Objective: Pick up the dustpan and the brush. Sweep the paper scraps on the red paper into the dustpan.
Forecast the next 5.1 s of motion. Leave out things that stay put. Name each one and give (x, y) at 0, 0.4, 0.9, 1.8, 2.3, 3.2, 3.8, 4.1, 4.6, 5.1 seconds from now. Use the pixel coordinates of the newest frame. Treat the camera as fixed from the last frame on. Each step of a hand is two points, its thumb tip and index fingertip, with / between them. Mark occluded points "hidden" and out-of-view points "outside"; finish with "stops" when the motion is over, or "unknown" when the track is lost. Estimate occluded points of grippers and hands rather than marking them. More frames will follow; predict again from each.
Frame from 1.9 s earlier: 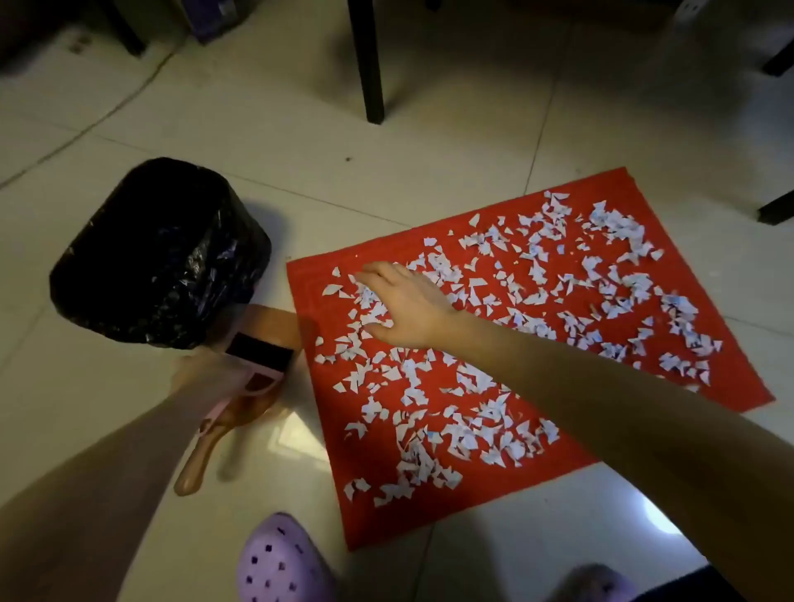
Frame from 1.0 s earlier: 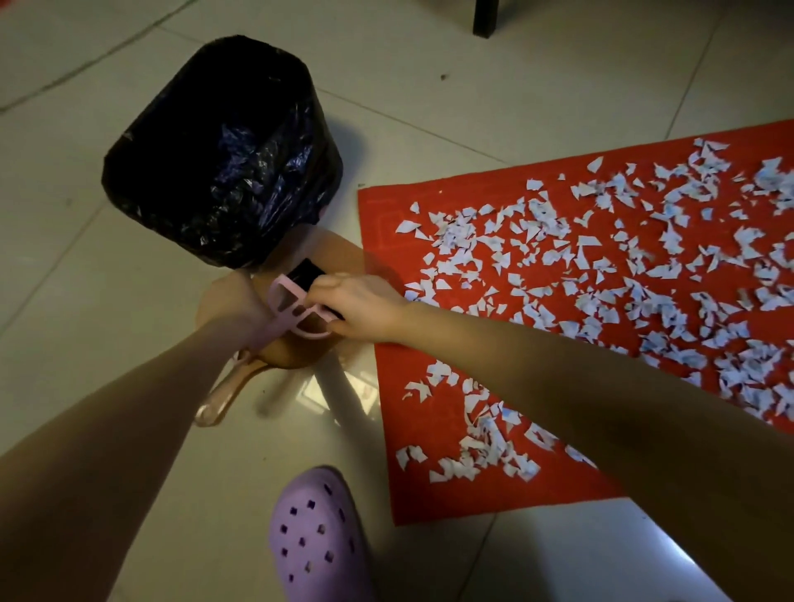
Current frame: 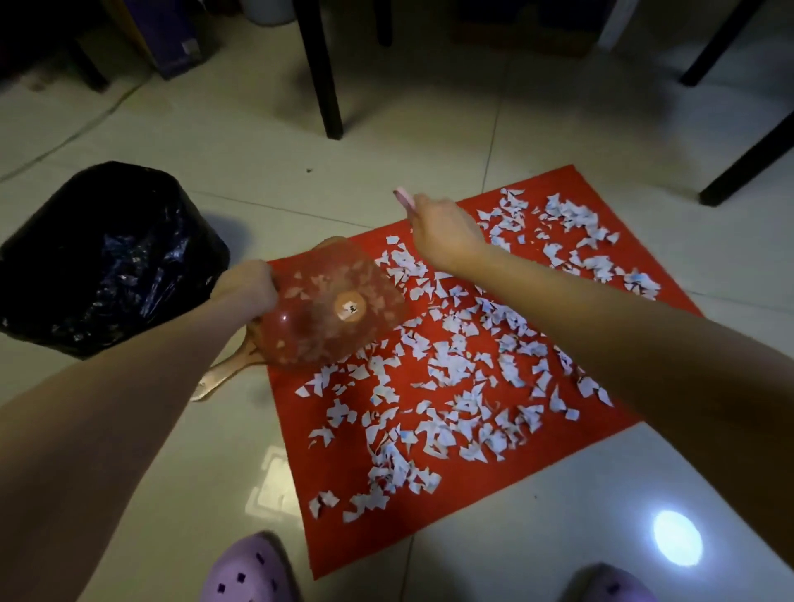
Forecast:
translucent pink dustpan: (333, 304) (381, 271) (441, 212) (465, 173) (488, 141) (480, 171) (469, 170) (458, 173) stops
pink hand brush with black bristles: (419, 221) (484, 274) (533, 238) (594, 213) (593, 173) (567, 183) (551, 174) (527, 186) (539, 180) (565, 195)
white paper scraps: (459, 341) (459, 341) (459, 341) (459, 341) (495, 314) (489, 319) (490, 318) (479, 325) stops
left hand: (270, 295)/(272, 297) (318, 252)/(325, 247) (393, 236)/(386, 254) (443, 205)/(438, 224) (467, 185)/(467, 197) (463, 209)/(461, 222) (453, 212)/(453, 224) (442, 212)/(444, 225) stops
right hand: (415, 212)/(417, 217) (433, 258)/(449, 260) (552, 182)/(527, 194) (597, 191)/(601, 198) (599, 154)/(596, 159) (571, 171)/(575, 176) (551, 157)/(549, 156) (522, 175)/(526, 180) (546, 168)/(547, 164) (562, 176)/(560, 173)

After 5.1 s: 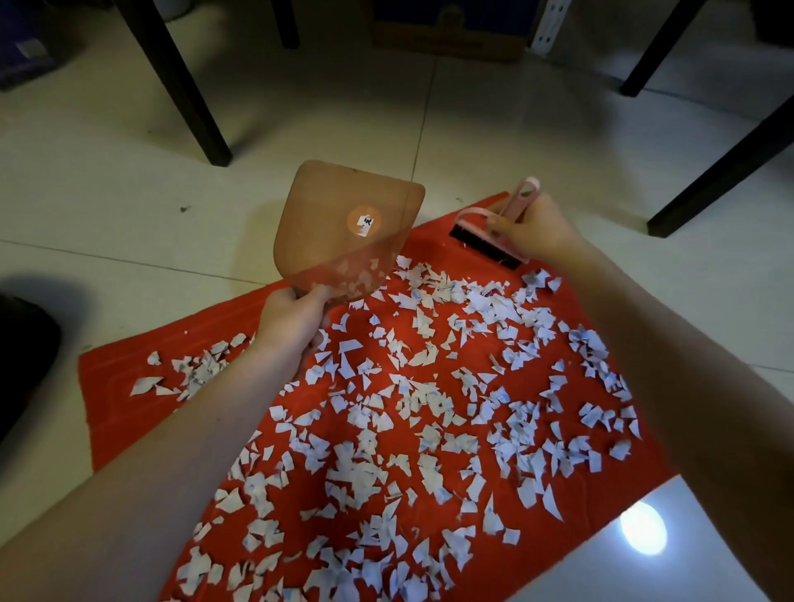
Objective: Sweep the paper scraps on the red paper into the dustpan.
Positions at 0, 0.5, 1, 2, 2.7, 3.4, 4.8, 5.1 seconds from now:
translucent pink dustpan: (344, 231) (353, 235) (350, 240) (349, 245) (368, 249) (384, 243) (383, 244) (378, 248)
pink hand brush with black bristles: (496, 233) (483, 240) (480, 231) (479, 218) (529, 244) (497, 210) (552, 254) (532, 250)
left hand: (328, 284)/(328, 299) (335, 287)/(334, 306) (332, 293)/(334, 311) (334, 296)/(335, 311) (350, 305)/(350, 322) (367, 296)/(368, 311) (366, 296)/(364, 314) (359, 299)/(359, 316)
right hand: (486, 219)/(486, 212) (472, 228)/(473, 223) (463, 219)/(470, 217) (468, 204)/(467, 197) (524, 229)/(522, 224) (488, 201)/(487, 198) (556, 239)/(552, 229) (523, 240)/(537, 246)

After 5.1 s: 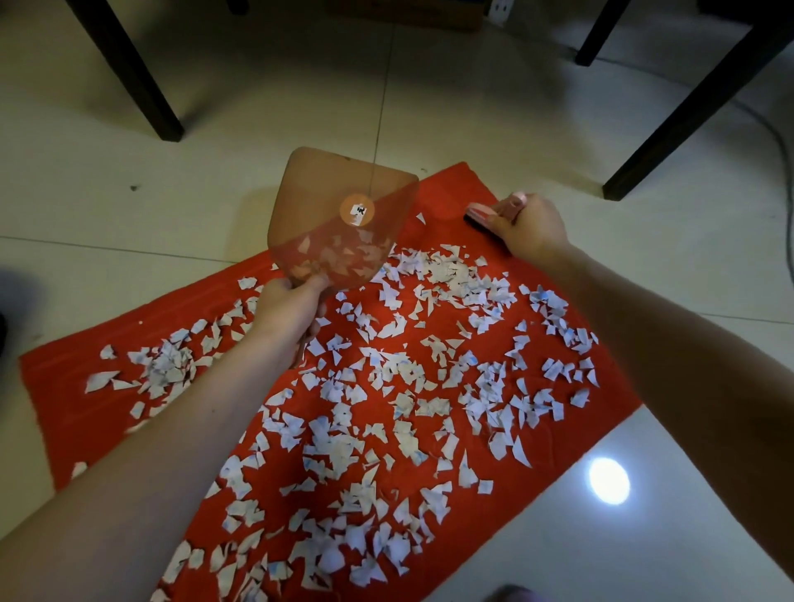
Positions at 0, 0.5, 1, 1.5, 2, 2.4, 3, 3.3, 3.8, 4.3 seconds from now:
translucent pink dustpan: (339, 218) (341, 216) (327, 212) (312, 215) (313, 211) (306, 219) (285, 214) (279, 213) (268, 212) (282, 208)
pink hand brush with black bristles: (493, 217) (494, 226) (459, 242) (432, 215) (459, 207) (411, 225) (405, 192) (414, 247) (375, 225) (418, 229)
white paper scraps: (366, 397) (363, 399) (358, 405) (355, 407) (354, 406) (353, 406) (352, 407) (344, 406) (347, 409) (346, 412)
left hand: (323, 271)/(324, 289) (326, 269)/(328, 287) (315, 267)/(314, 283) (300, 267)/(302, 285) (299, 265)/(301, 282) (295, 273)/(297, 289) (277, 269)/(277, 285) (270, 267)/(274, 288) (262, 268)/(264, 283) (274, 264)/(276, 283)
right hand: (483, 207)/(497, 214) (490, 211)/(484, 203) (455, 234)/(450, 229) (422, 209)/(428, 208) (455, 194)/(456, 192) (401, 226)/(409, 224) (391, 186)/(408, 189) (416, 244)/(408, 241) (370, 228)/(371, 221) (417, 227)/(408, 218)

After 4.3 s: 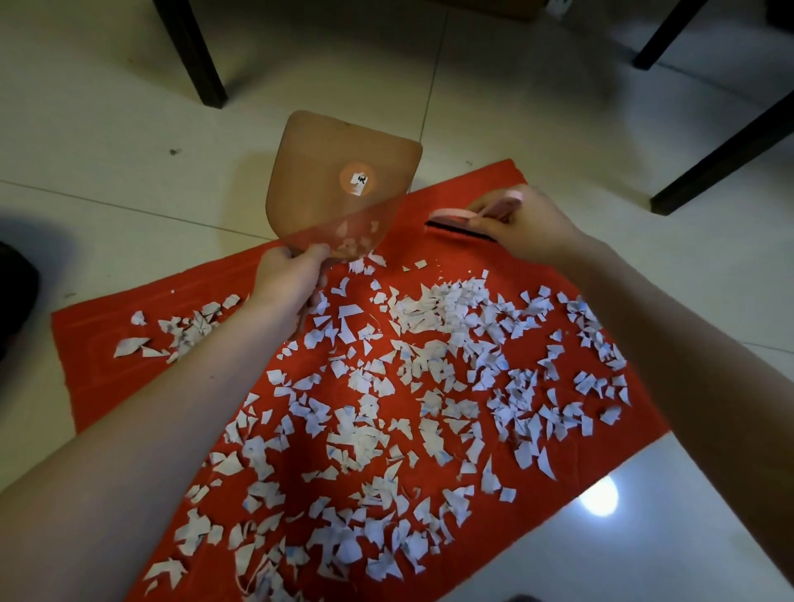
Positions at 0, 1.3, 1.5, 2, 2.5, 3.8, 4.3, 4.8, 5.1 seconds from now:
translucent pink dustpan: (340, 185) (354, 187) (361, 187) (361, 188) (367, 196) (386, 197) (445, 209) (444, 217) (458, 219)
pink hand brush with black bristles: (471, 221) (483, 244) (466, 212) (498, 245) (483, 273) (506, 252) (608, 276) (569, 283) (591, 295)
left hand: (324, 242)/(326, 262) (334, 244)/(335, 264) (340, 244)/(341, 262) (343, 245)/(342, 263) (346, 251)/(346, 269) (365, 253)/(363, 270) (412, 263)/(413, 277) (413, 270)/(414, 287) (424, 272)/(424, 289)
right hand: (471, 218)/(462, 209) (481, 244)/(471, 236) (464, 212)/(461, 205) (494, 244)/(485, 236) (476, 270)/(467, 269) (505, 249)/(495, 241) (608, 263)/(601, 268) (576, 273)/(569, 266) (598, 282)/(593, 273)

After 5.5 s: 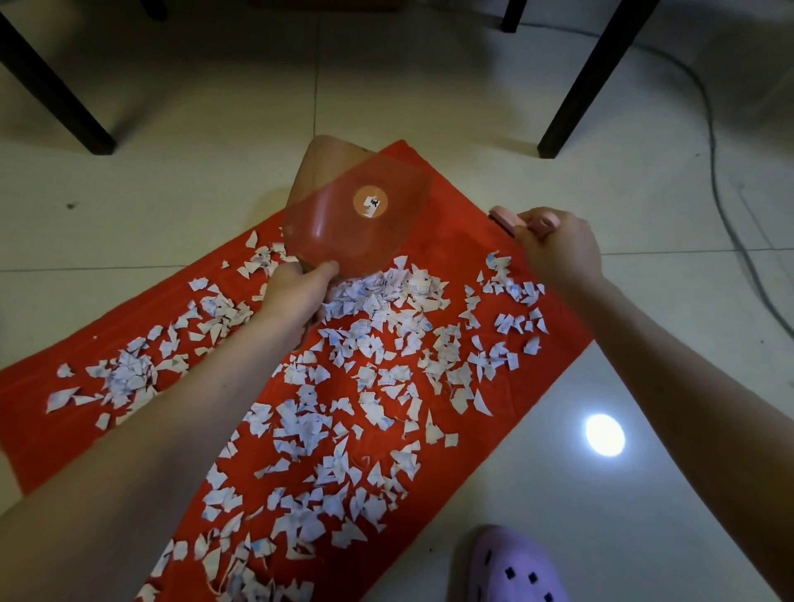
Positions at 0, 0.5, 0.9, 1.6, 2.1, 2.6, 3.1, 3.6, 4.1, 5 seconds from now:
translucent pink dustpan: (352, 209) (362, 214) (369, 214) (372, 215) (377, 214) (375, 213) (370, 215) (369, 217) (372, 221) (355, 226)
pink hand brush with black bristles: (516, 226) (496, 241) (530, 272) (528, 276) (545, 294) (534, 269) (528, 255) (509, 246) (495, 277) (501, 271)
left hand: (334, 262)/(335, 277) (341, 268)/(341, 282) (346, 266)/(346, 280) (349, 266)/(348, 280) (354, 264)/(353, 280) (352, 264)/(352, 278) (348, 266)/(349, 278) (347, 268)/(348, 284) (349, 270)/(348, 286) (333, 276)/(333, 291)
right hand: (522, 219)/(516, 217) (502, 232)/(495, 226) (514, 259)/(531, 286) (511, 264)/(530, 295) (530, 269)/(555, 302) (529, 241)/(546, 282) (532, 237)/(529, 249) (522, 233)/(515, 233) (495, 255)/(498, 272) (504, 252)/(500, 255)

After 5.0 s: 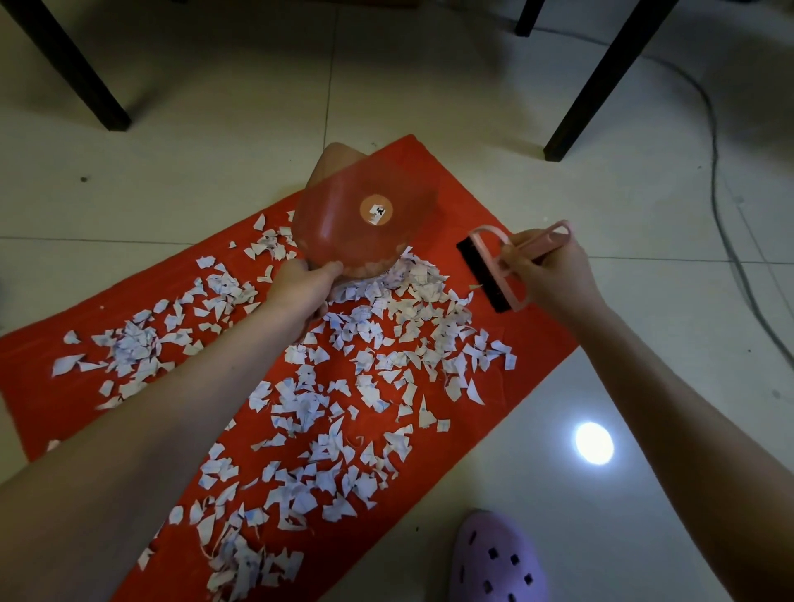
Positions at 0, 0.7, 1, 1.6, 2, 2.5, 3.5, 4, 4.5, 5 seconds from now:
translucent pink dustpan: (362, 212) (389, 211) (380, 207) (365, 205) (367, 206) (371, 207) (376, 208) (368, 200) (355, 193) (327, 192)
pink hand brush with black bristles: (501, 264) (533, 303) (489, 305) (473, 293) (513, 280) (510, 294) (447, 362) (472, 301) (461, 259) (419, 282)
left hand: (338, 260)/(337, 274) (362, 261)/(360, 277) (354, 257)/(353, 274) (341, 256)/(340, 271) (342, 256)/(344, 274) (347, 257)/(345, 274) (350, 257)/(348, 273) (344, 250)/(343, 265) (333, 244)/(331, 257) (307, 243)/(307, 255)
right hand: (505, 245)/(501, 248) (526, 271)/(532, 285) (500, 285)/(493, 271) (476, 280)/(472, 279) (500, 254)/(526, 292) (515, 267)/(514, 284) (452, 338)/(450, 352) (458, 288)/(488, 323) (458, 252)/(460, 267) (415, 268)/(412, 269)

